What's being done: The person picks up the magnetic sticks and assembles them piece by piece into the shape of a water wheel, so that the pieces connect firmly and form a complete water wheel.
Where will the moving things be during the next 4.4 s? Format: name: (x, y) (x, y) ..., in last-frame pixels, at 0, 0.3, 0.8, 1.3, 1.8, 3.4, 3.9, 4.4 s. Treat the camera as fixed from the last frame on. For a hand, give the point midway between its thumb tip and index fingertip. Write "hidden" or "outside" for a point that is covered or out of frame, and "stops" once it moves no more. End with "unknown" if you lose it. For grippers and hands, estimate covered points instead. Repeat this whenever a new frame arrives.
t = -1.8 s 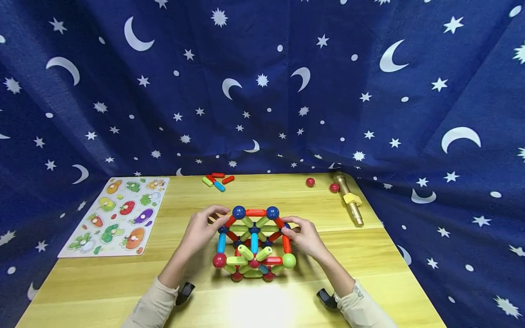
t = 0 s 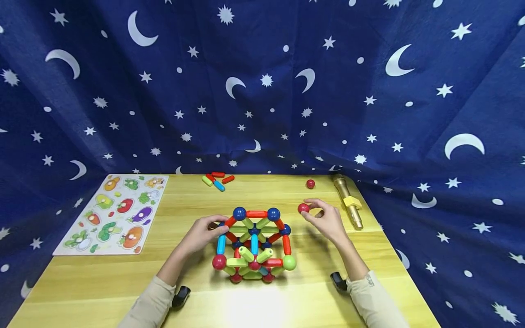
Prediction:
red magnetic ball: (304, 209) (286, 230) (273, 247) stops
red magnetic ball: (310, 184) (310, 184) (310, 184) (310, 184) (309, 186) (234, 250) stops
right hand: (310, 209) (293, 235) (279, 253) (301, 200) (313, 185) (235, 256) (269, 211) (279, 218)

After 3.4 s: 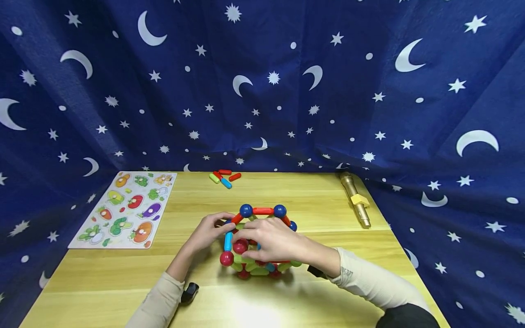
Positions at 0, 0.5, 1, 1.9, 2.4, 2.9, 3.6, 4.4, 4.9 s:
blue magnetic stick: (226, 183) (226, 183) (226, 183) (225, 194) (227, 249) (236, 250) (233, 255) stops
yellow-green magnetic stick: (214, 178) (214, 178) (214, 178) (214, 178) (214, 178) (214, 178) (214, 178) (204, 198) (215, 186)
red magnetic stick: (218, 175) (218, 175) (218, 175) (218, 175) (218, 175) (218, 175) (218, 175) (212, 193) (219, 190)
red magnetic stick: (225, 172) (225, 172) (225, 172) (225, 172) (225, 172) (225, 172) (225, 172) (222, 187) (227, 183)
right hand: (241, 252) (276, 208) (285, 215) stops

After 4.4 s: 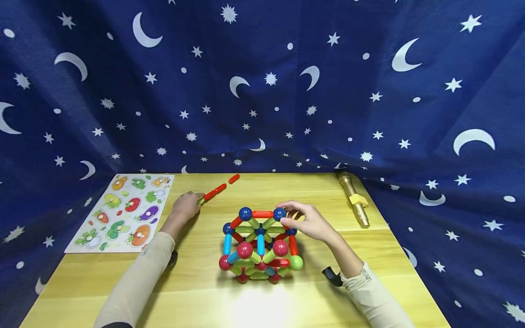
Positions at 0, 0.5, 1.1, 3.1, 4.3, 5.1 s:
yellow-green magnetic stick: (201, 200) (211, 188) (260, 239) (251, 252) stops
red magnetic stick: (210, 195) (216, 193) (216, 193) (213, 197) (210, 201) (234, 232)
left hand: (205, 202) (217, 192) (270, 243) (225, 186) (215, 202) (241, 218)

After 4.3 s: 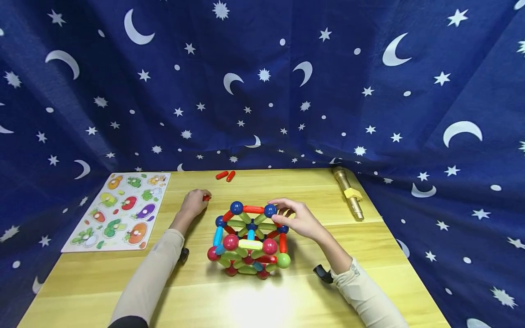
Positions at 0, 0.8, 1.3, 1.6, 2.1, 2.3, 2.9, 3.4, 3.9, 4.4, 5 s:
red magnetic stick: (206, 198) (230, 227) (227, 230) stops
red magnetic stick: (231, 176) (231, 176) (231, 176) (231, 176) (230, 181) (242, 192) (289, 227) (279, 251) stops
left hand: (212, 200) (236, 213) (236, 214) (235, 213) (235, 214) (235, 214) (235, 213) stops
right hand: (276, 213) (276, 213) (265, 203) (245, 183) (238, 186) (249, 194) (291, 231) (281, 257) stops

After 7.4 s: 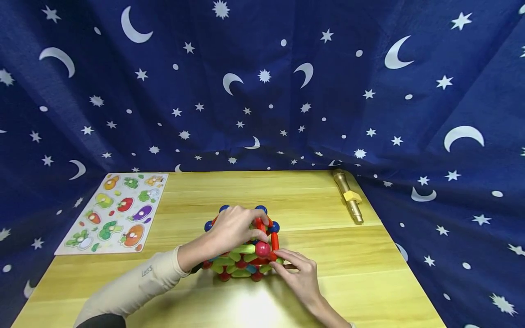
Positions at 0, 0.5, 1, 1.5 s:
left hand: (272, 236) (274, 235) (271, 222) (252, 205)

